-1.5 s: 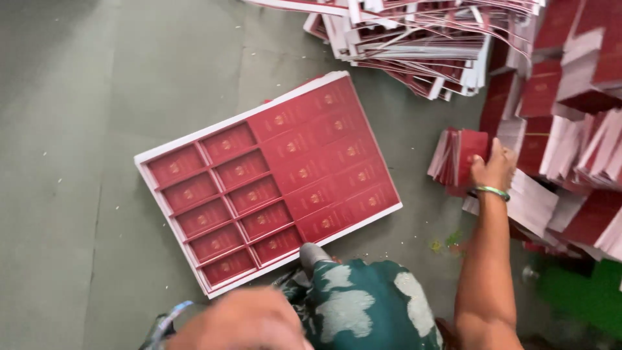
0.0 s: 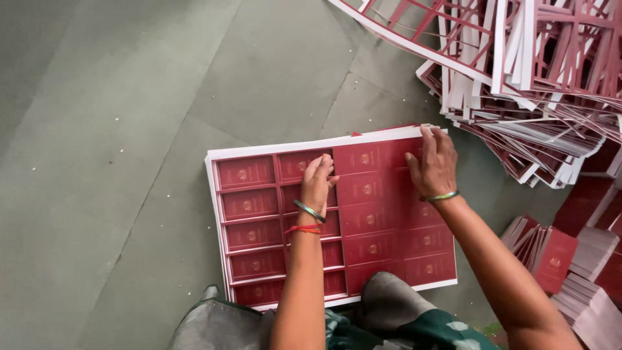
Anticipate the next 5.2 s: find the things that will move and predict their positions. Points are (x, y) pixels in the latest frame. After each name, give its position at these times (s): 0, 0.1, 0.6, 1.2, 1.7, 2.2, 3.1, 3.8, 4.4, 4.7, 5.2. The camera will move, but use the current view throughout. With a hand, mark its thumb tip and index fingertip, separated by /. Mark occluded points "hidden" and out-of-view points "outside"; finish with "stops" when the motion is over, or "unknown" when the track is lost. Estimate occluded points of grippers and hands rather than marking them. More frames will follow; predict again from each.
stack of red die-cut printed sheets: (335, 216) (335, 216) (331, 211) (331, 212) (331, 211) (325, 215) (323, 213) (325, 215) (321, 215) (325, 216) (332, 216)
left hand: (323, 157)/(329, 155) (323, 153)/(331, 151) (330, 134)/(341, 144) (319, 134)/(333, 142) (327, 140)/(331, 151) (345, 137)/(327, 151) (319, 140)/(328, 153) (315, 136)/(327, 147) (329, 139)/(333, 148) (320, 139)/(330, 146) (300, 136)/(334, 148)
right hand: (407, 156)/(421, 128) (417, 160)/(438, 133) (401, 165)/(432, 139) (422, 155)/(449, 139) (442, 144)/(434, 144) (443, 139)/(438, 143) (367, 155)/(375, 132) (363, 159)/(369, 139) (385, 137)/(373, 128) (390, 144)/(387, 141) (342, 146)/(338, 132)

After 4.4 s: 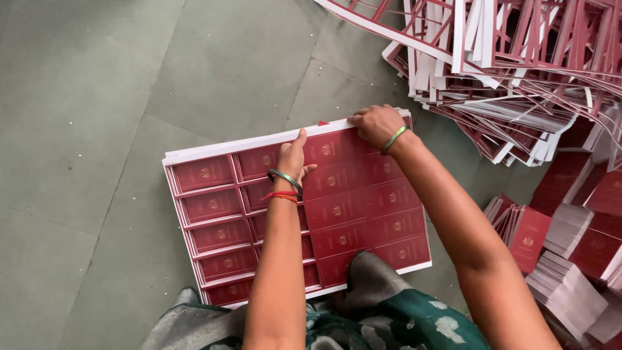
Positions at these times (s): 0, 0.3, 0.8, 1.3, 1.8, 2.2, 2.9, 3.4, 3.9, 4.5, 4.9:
stack of red die-cut printed sheets: (301, 206) (306, 207) (310, 207) (314, 209) (318, 206) (319, 204) (316, 203) (314, 203) (314, 212) (306, 207) (304, 207)
left hand: (303, 128)/(309, 137) (293, 128)/(305, 136) (272, 125)/(310, 138) (278, 128)/(305, 132) (285, 132)/(303, 138) (313, 137)/(320, 149) (306, 132)/(312, 151) (305, 125)/(319, 153) (307, 131)/(315, 160) (306, 126)/(296, 141) (299, 132)/(300, 149)
right hand: (360, 124)/(348, 115) (366, 131)/(363, 128) (315, 135)/(310, 121) (305, 148)/(308, 127) (310, 139)/(305, 129) (309, 139)/(303, 129) (306, 137)/(302, 129) (306, 137)/(300, 122) (376, 136)/(391, 113) (400, 135)/(406, 143) (346, 155)/(360, 131)

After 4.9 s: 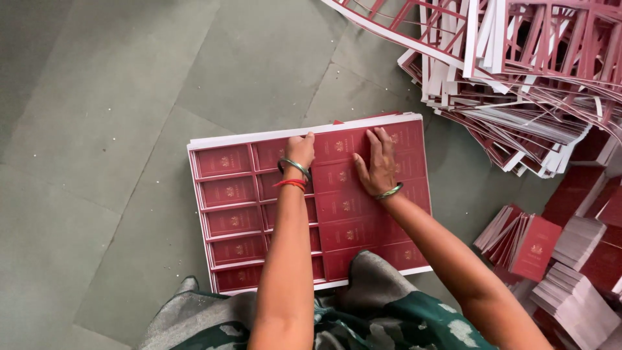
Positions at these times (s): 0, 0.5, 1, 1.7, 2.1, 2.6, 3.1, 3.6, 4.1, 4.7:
left hand: (311, 131)/(312, 148) (311, 130)/(311, 147) (306, 129)/(311, 147) (316, 125)/(322, 139) (309, 126)/(318, 137) (317, 123)/(324, 140) (316, 125)/(323, 141) (311, 127)/(324, 137) (311, 129)/(319, 147) (312, 129)/(316, 150)
right hand: (356, 154)/(370, 130) (356, 153)/(371, 130) (356, 154)/(369, 131) (354, 156)/(367, 131) (352, 160)/(367, 132) (349, 161)/(370, 129) (347, 163)/(370, 131) (330, 160)/(317, 136) (332, 153)/(334, 149) (334, 155)/(330, 148)

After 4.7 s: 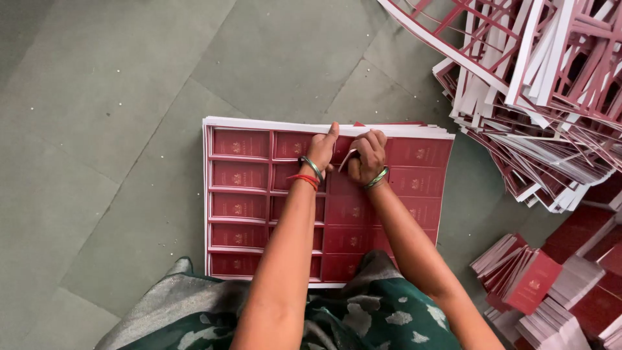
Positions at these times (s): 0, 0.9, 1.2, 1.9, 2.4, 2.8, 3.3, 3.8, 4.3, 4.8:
bundle of red cards: (352, 155) (355, 155) (369, 155) (426, 186) (367, 159) (367, 158) (364, 158) (353, 157) stops
left hand: (335, 122)/(335, 145) (338, 152)/(332, 145) (338, 154)/(332, 146) (343, 141)/(329, 134) (339, 122)/(342, 135) (335, 122)/(343, 135) (332, 125)/(341, 141) (335, 123)/(343, 140) (330, 126)/(337, 142) (332, 127)/(338, 148)
right hand: (355, 155)/(353, 147) (342, 153)/(357, 148) (363, 147)/(370, 148) (433, 160)/(429, 180) (365, 147)/(370, 137) (363, 150)/(372, 140) (361, 150)/(370, 143) (342, 155)/(343, 138) (342, 161)/(357, 159) (353, 152)/(364, 153)

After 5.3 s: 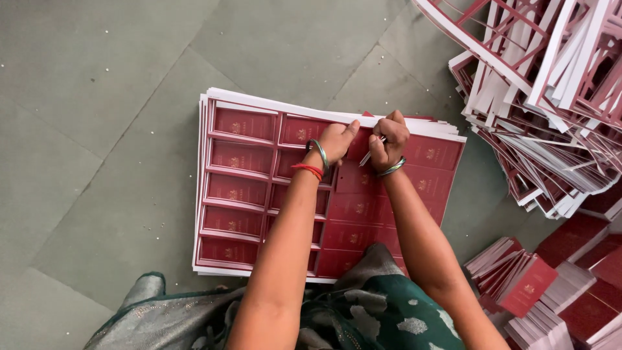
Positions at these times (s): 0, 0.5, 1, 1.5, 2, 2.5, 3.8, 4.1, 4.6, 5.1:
stack of red die-cut printed sheets: (325, 191) (326, 190) (324, 190) (325, 190) (325, 188) (324, 188) (325, 187) (336, 179) stops
bundle of red cards: (372, 150) (373, 148) (372, 149) (369, 153) (404, 157) (413, 157) (420, 164) (413, 179) (387, 202) (383, 206)
left hand: (358, 120)/(358, 134) (348, 149)/(356, 144) (349, 123)/(345, 141) (349, 124)/(340, 139) (355, 132)/(349, 134) (350, 123)/(340, 133) (354, 123)/(343, 127) (371, 162)/(367, 123) (367, 198)/(393, 177) (380, 199)/(393, 200)
right hand: (371, 139)/(382, 139) (371, 138)/(382, 139) (369, 138)/(380, 138) (361, 145)/(370, 140) (400, 140)/(401, 143) (360, 154)/(365, 141) (413, 156)/(413, 156) (395, 167)/(397, 164) (398, 156)/(383, 162) (374, 242)/(383, 158)

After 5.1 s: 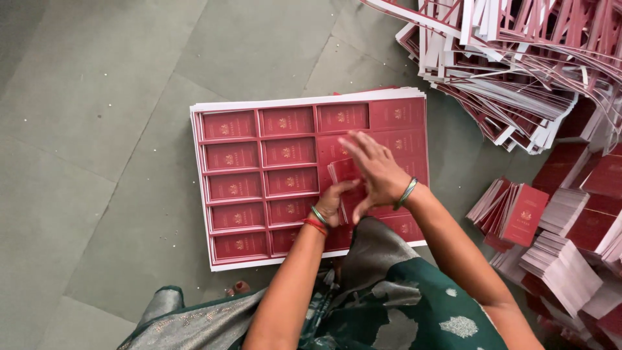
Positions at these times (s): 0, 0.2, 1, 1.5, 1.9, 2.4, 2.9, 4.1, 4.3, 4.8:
bundle of red cards: (348, 183) (346, 191) (376, 201) (490, 219) (480, 181) (473, 176) stops
left hand: (356, 181)/(370, 179) (354, 186)/(366, 177) (378, 207)/(390, 186) (412, 206)/(414, 197) (313, 157)/(314, 154) (339, 155)/(322, 139) (333, 125)/(310, 112) (322, 116)/(307, 104) stops
right hand: (356, 221)/(341, 140) (359, 227)/(331, 160) (385, 238)/(366, 168) (471, 249)/(481, 187) (473, 204)/(475, 146) (427, 134)/(438, 129) (373, 112)/(439, 75) (400, 109)/(426, 90) (399, 111)/(424, 96) (419, 106)/(427, 106)

